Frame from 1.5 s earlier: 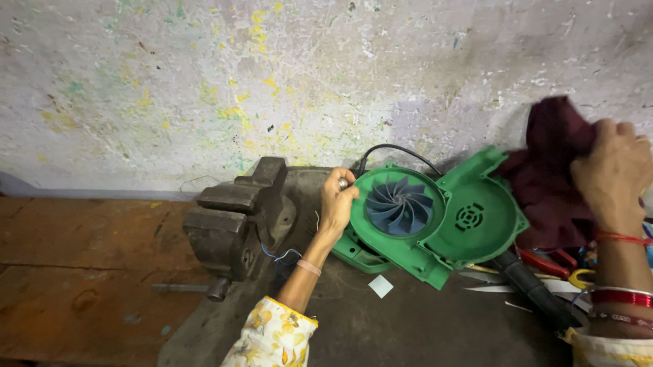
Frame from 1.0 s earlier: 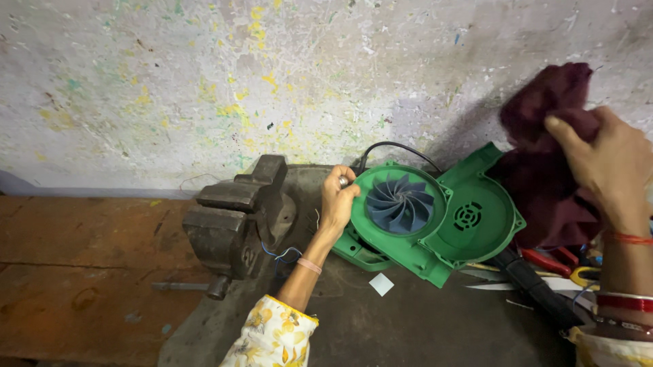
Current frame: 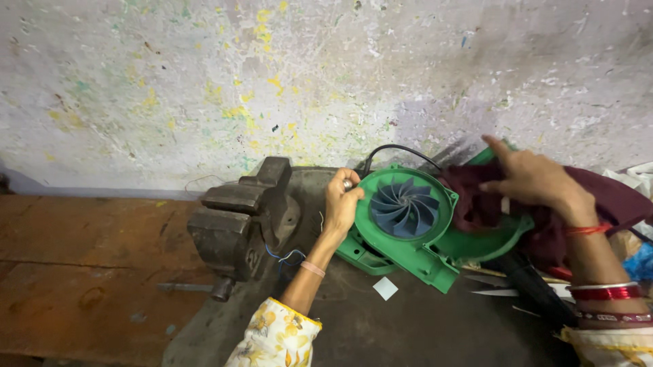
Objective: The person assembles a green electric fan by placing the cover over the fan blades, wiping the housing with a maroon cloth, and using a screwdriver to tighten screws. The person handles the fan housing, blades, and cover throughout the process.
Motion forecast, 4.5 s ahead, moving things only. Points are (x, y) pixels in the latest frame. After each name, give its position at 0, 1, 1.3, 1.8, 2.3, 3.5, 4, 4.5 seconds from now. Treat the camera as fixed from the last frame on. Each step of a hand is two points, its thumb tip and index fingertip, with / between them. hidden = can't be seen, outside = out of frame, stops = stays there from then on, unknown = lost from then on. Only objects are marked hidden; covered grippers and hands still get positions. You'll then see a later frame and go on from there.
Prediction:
maroon cloth: (561, 209) (504, 213) (506, 212) (480, 210) (563, 164) (493, 206) (487, 221) (491, 226)
green fan cover with vent: (480, 226) (391, 186) (396, 190) (402, 188) (397, 175) (395, 175) (390, 182) (392, 182)
green blower housing: (398, 229) (397, 248) stops
left hand: (362, 192)/(359, 184) (358, 167)/(379, 178) (369, 176)/(380, 179) (367, 179)/(379, 178) (363, 180)/(371, 169) (360, 177)/(369, 171) (356, 174)/(363, 180) (355, 174)/(364, 178)
right hand: (484, 187)/(489, 132) (402, 223)/(361, 192) (437, 237)/(405, 202) (497, 236)/(461, 221) (585, 148)/(609, 109) (481, 153)/(467, 132) (466, 184)/(433, 168) (464, 189)/(427, 167)

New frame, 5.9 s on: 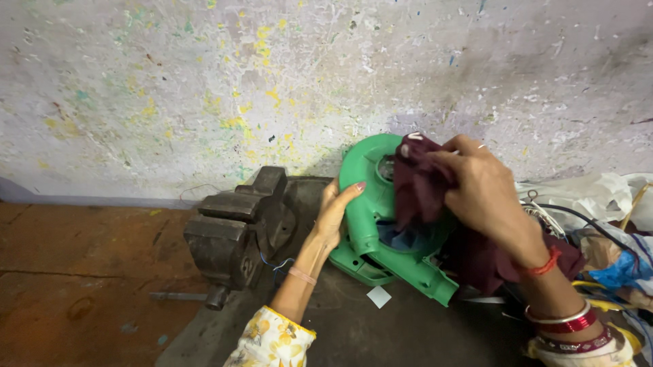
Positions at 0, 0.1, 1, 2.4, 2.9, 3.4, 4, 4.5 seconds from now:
maroon cloth: hidden hidden (512, 208) (502, 227) (512, 216) (568, 176) (533, 204) (572, 147)
green fan cover with vent: (377, 183) (376, 182) (286, 147) (151, 242) stops
left hand: (360, 186)/(364, 178) (351, 183)/(356, 174) (265, 169)/(262, 154) (330, 179)/(322, 166) (337, 183)/(336, 172) (344, 188)/(344, 179) stops
right hand: (452, 184)/(430, 156) (467, 179)/(445, 151) (545, 157)/(543, 143) (499, 227)/(498, 172) (547, 166)/(543, 146) (604, 142)/(615, 126) (523, 220)/(518, 173) (613, 152)/(612, 122)

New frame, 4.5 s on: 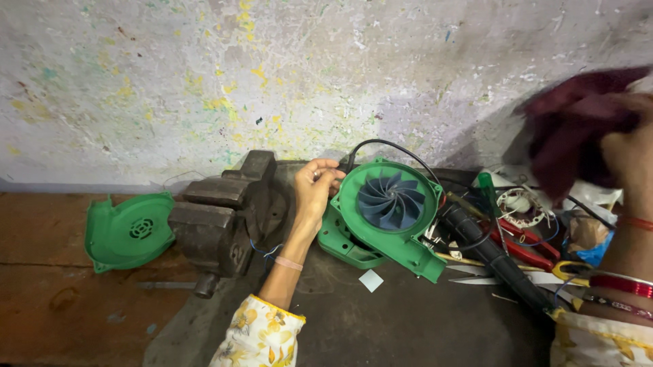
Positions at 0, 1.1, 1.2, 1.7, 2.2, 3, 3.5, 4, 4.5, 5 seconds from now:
maroon cloth: (573, 127) (579, 171) stops
black nozzle tube: (497, 260) (497, 260) (497, 260) (504, 265) (488, 214) (498, 157) (495, 169) (486, 188) (477, 208) (477, 208)
left hand: (335, 172)/(337, 164) (335, 169)/(341, 174) (341, 171)/(346, 175) (352, 182)/(350, 175) (351, 180)/(349, 174) (349, 184)/(349, 176) (349, 184)/(348, 176) (367, 184)/(371, 179) (371, 197)/(371, 187) (370, 220)/(373, 169)
right hand: (606, 134)/(606, 103) (496, 174)/(495, 164) (474, 200)/(474, 195) (442, 236)/(457, 202) (479, 157)/(490, 141) (565, 146)/(582, 136) (526, 160)/(548, 156) (419, 195)/(418, 173) (414, 203)/(406, 180) (420, 193)/(412, 184)

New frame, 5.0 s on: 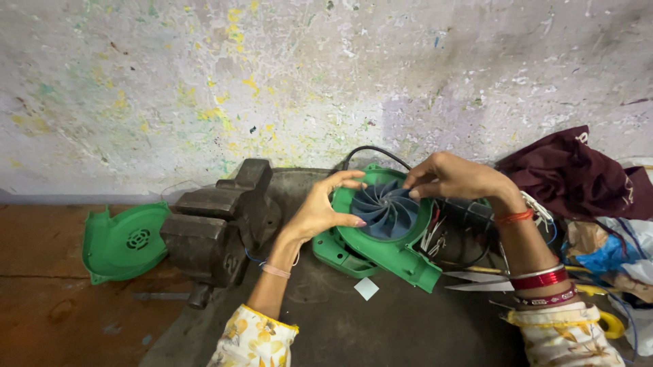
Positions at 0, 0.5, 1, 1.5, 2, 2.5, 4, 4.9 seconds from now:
left hand: (363, 227)/(365, 176) (373, 220)/(360, 181) (361, 212)/(355, 170) (346, 183)/(353, 166) (346, 181)/(352, 170) (348, 182)/(354, 172) (381, 227)/(376, 186) (366, 220)/(371, 177)
right hand: (414, 199)/(406, 189) (418, 194)/(416, 192) (415, 198)/(402, 177) (418, 190)/(414, 185) (419, 204)/(416, 187) (423, 210)/(405, 178) (419, 223)/(388, 178) (425, 187)/(393, 167)

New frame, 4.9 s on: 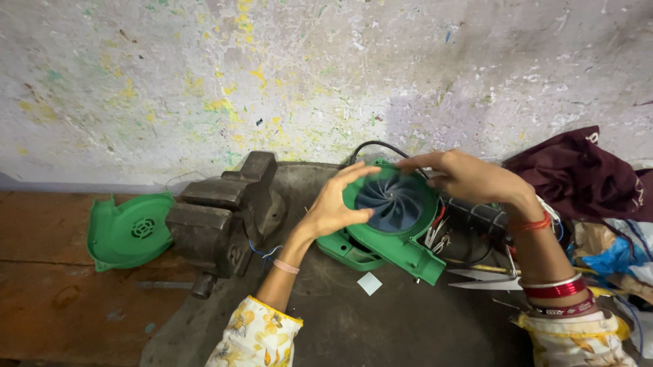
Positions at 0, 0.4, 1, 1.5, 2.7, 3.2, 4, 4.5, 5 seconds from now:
left hand: (371, 216)/(377, 172) (374, 199)/(368, 159) (352, 172)/(361, 153) (342, 164)/(356, 157) (344, 166)/(360, 160) (343, 165)/(361, 159) (347, 171)/(335, 146) (346, 167)/(346, 149) (346, 167)/(352, 156)
right hand: (431, 184)/(400, 163) (437, 178)/(403, 164) (429, 174)/(398, 158) (434, 178)/(396, 149) (447, 161)/(416, 147) (434, 165)/(404, 151) (434, 166)/(407, 154) (434, 168)/(410, 160) (444, 157)/(423, 155)

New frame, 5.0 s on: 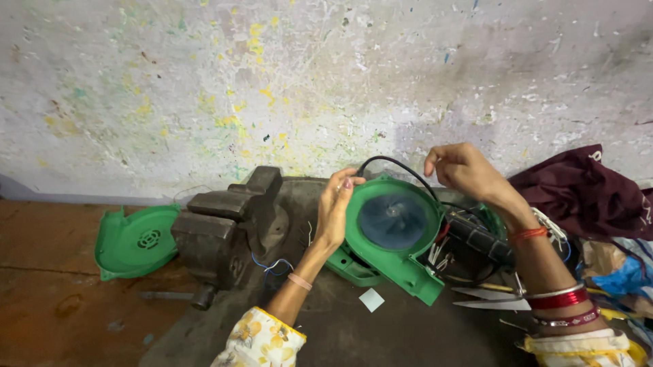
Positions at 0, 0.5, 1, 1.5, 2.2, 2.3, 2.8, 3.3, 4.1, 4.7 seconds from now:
green-handled screwdriver: (496, 222) (496, 222) (499, 223) (515, 152) (473, 160) (474, 163) (486, 173) (490, 176) (468, 197) (485, 185)
left hand: (349, 181)/(355, 171) (348, 181)/(359, 177) (372, 202)/(362, 177) (369, 202)/(366, 187) (368, 205)/(369, 193) (367, 205)/(368, 194) (374, 203)/(370, 187) (377, 206)/(373, 196) (366, 202)/(368, 192) (362, 206)/(367, 197)
right hand: (445, 173)/(425, 171) (490, 195)/(495, 182) (485, 200)/(496, 203) (553, 122)/(540, 111) (506, 127)/(498, 117) (501, 134)/(500, 125) (498, 163)/(498, 159) (505, 164)/(503, 161) (483, 201)/(474, 182) (498, 195)/(489, 180)

